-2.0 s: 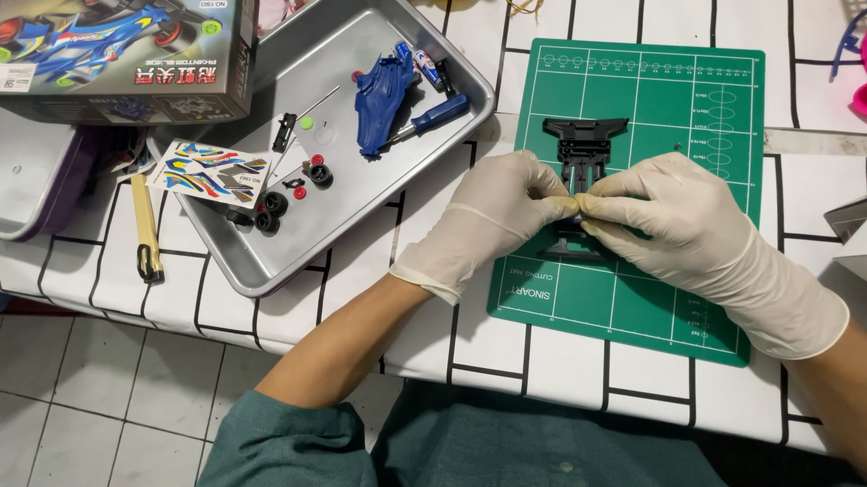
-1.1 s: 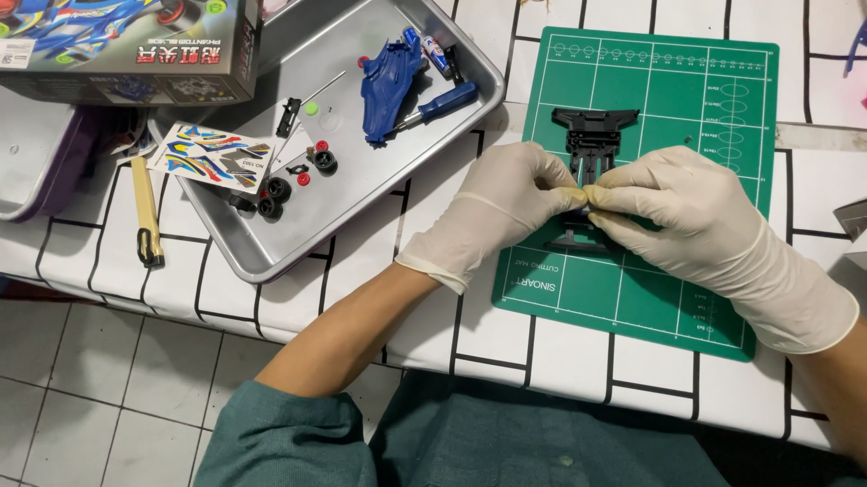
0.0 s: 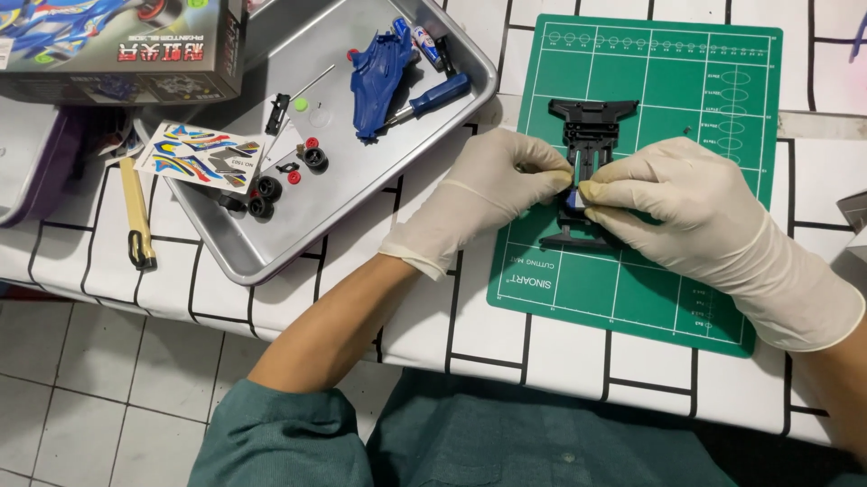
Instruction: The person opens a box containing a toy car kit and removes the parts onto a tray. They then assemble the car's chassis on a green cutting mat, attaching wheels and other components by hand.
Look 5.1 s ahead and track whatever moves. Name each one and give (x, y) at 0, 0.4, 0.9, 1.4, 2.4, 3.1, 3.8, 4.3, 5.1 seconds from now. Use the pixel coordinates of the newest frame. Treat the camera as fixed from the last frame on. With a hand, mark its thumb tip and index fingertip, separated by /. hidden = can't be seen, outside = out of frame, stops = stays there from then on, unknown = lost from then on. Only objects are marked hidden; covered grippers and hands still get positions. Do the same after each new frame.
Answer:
small blue and silver motor: (576, 199) (595, 201) (592, 207) stops
left hand: (569, 184)/(572, 179) (591, 199)/(575, 191) (590, 195)/(574, 191) (591, 196)/(569, 194) (587, 202)/(569, 190) (584, 200)/(566, 187) (582, 203)/(569, 194) (580, 200)/(573, 196) (581, 203)/(577, 196)
right hand: (581, 206)/(584, 193) (608, 186)/(607, 167) (595, 201)/(594, 179) (593, 199)/(591, 173) (597, 200)/(598, 186) stops

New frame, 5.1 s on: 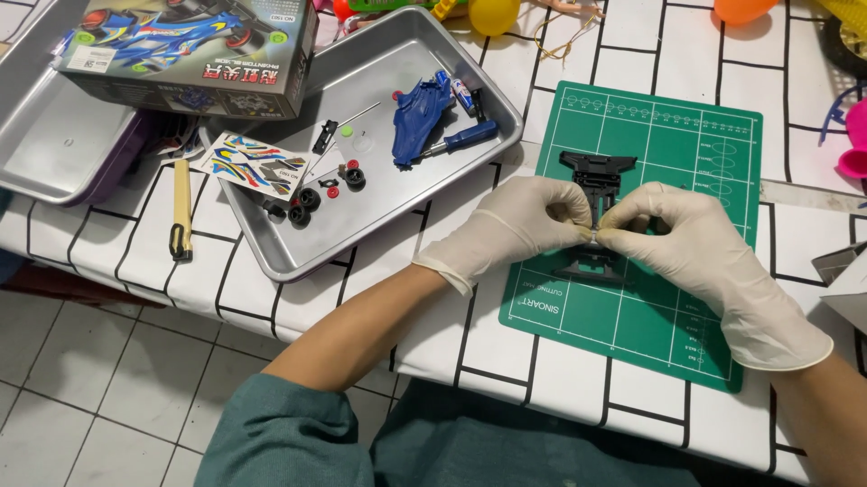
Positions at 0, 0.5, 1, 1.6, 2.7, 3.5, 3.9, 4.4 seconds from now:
black toy car chassis: (595, 212) (594, 212) (597, 214) (597, 217) (601, 216) (609, 223) stops
thin metal axle: (359, 115) (359, 115) (359, 115) (359, 115) hidden (641, 214) (651, 209) (668, 207)
black toy wheel: (355, 179) (355, 179) (355, 179) (355, 179) (355, 179) (355, 179) (364, 181) (382, 132)
left hand: (587, 238)/(584, 232) (589, 224)/(577, 222) (592, 239)/(579, 225) (541, 171)/(530, 167) (375, 77)/(369, 83) (621, 216)/(628, 202) (388, 171)/(376, 144) (397, 152)/(395, 142)
right hand: (600, 239)/(601, 230) (599, 235)/(600, 224) (597, 241)/(601, 228) (608, 233)/(602, 226) (615, 227)/(609, 218) (647, 222)/(653, 205) (667, 198)/(670, 192) (677, 184)/(660, 185)

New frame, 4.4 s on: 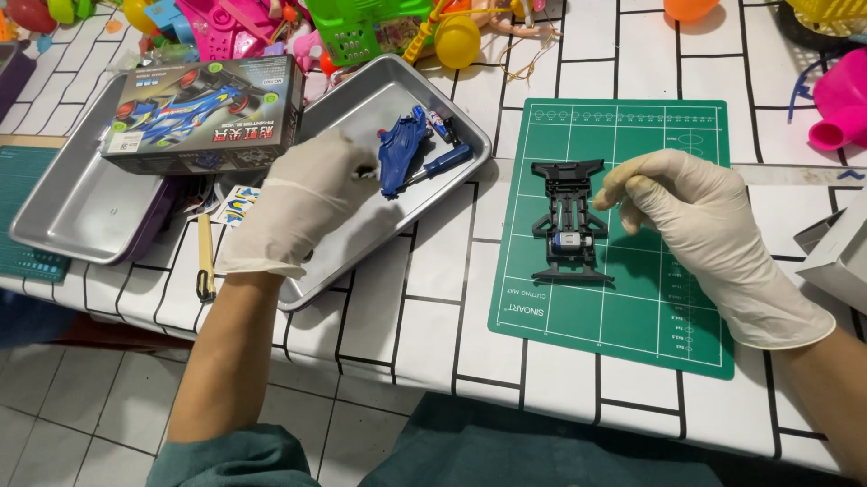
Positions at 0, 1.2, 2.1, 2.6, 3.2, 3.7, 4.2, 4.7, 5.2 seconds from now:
black toy wheel: (364, 170) (590, 191) (591, 196) (593, 202) (587, 197) (589, 201) (586, 206) stops
left hand: (375, 186)/(375, 178) (585, 192)/(604, 177) (588, 201)/(602, 183) (591, 209)/(603, 187) (585, 209)/(594, 182) (592, 222)/(598, 189) (579, 224)/(596, 191) (596, 225)/(602, 193) (581, 219)/(594, 190)
right hand: (624, 183)/(610, 186) (617, 213)/(606, 200) (620, 217)/(601, 205) (607, 217)/(594, 231) (607, 221)/(590, 208) (623, 218)/(603, 207) (607, 227)/(594, 220) (607, 220)/(592, 212) (606, 219)/(588, 212)

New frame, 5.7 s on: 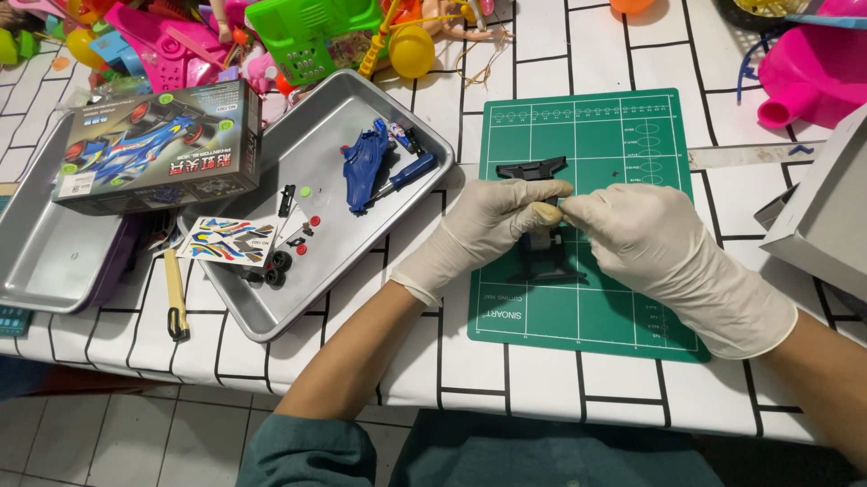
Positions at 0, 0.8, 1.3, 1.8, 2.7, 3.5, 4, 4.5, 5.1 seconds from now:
thin metal axle: hidden hidden hidden hidden hidden hidden hidden (543, 229) (566, 218)
left hand: (550, 214)/(565, 190) (548, 212)/(554, 181) (547, 218)/(552, 184) (549, 221)/(557, 185) (552, 216)/(562, 184) (554, 223)/(564, 185) (557, 214)/(570, 179) (546, 194)/(546, 141) (442, 180)/(442, 179)
right hand: (600, 213)/(569, 208) (580, 214)/(566, 205) (585, 212)/(565, 205) (590, 217)/(565, 208) (573, 217)/(562, 209) (573, 220)/(561, 207) (571, 216)/(570, 226) (565, 205)/(546, 181) (576, 213)/(571, 197)

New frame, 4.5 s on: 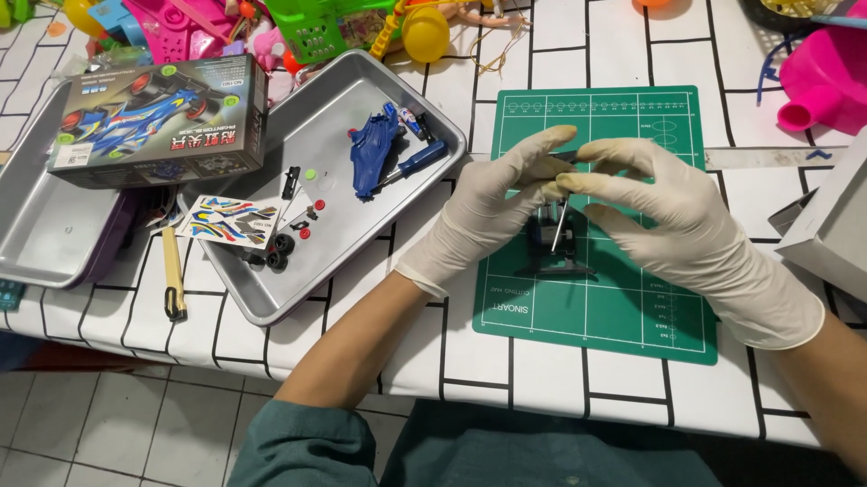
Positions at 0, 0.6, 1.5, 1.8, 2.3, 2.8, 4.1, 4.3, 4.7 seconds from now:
black toy car chassis: (553, 219) (553, 219) (553, 219) (553, 219) (564, 204) (567, 200) (555, 205) (556, 204) (563, 211)
thin metal axle: (559, 223) (581, 213) (589, 217) (595, 236) (588, 251) stops
small green gear: (310, 173) (310, 173) (479, 199) (540, 208) hidden hidden hidden hidden hidden
left hand: (562, 188)/(566, 133) (457, 169)/(456, 168) (386, 153)/(391, 162) (539, 214)/(544, 201) (551, 239)/(563, 231) (569, 243)/(576, 232) (547, 243)/(565, 247) (552, 243)/(566, 245) (552, 275)/(545, 248)
right hand: (583, 200)/(567, 174) (592, 209)/(589, 192) (623, 208)/(608, 206) (638, 234)/(615, 223) (627, 248)/(610, 233) (622, 252)/(608, 237) (617, 248)/(604, 235) stops

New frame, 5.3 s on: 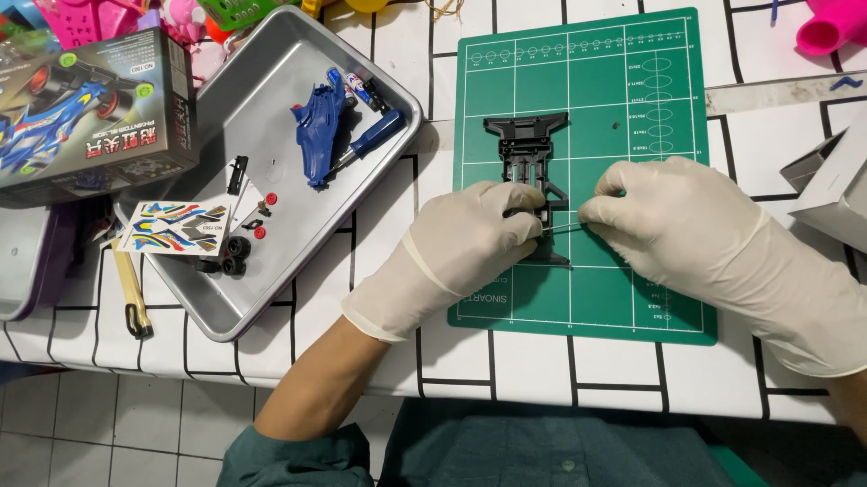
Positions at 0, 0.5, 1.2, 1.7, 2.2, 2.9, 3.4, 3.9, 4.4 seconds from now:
right hand: (595, 222)/(593, 214) (605, 220)/(581, 214) (591, 230)/(584, 216) (593, 225)/(583, 217) (587, 233)/(579, 220) (583, 233)/(572, 221) (583, 225)/(569, 219) (575, 230)/(562, 220) (592, 248)/(573, 218)

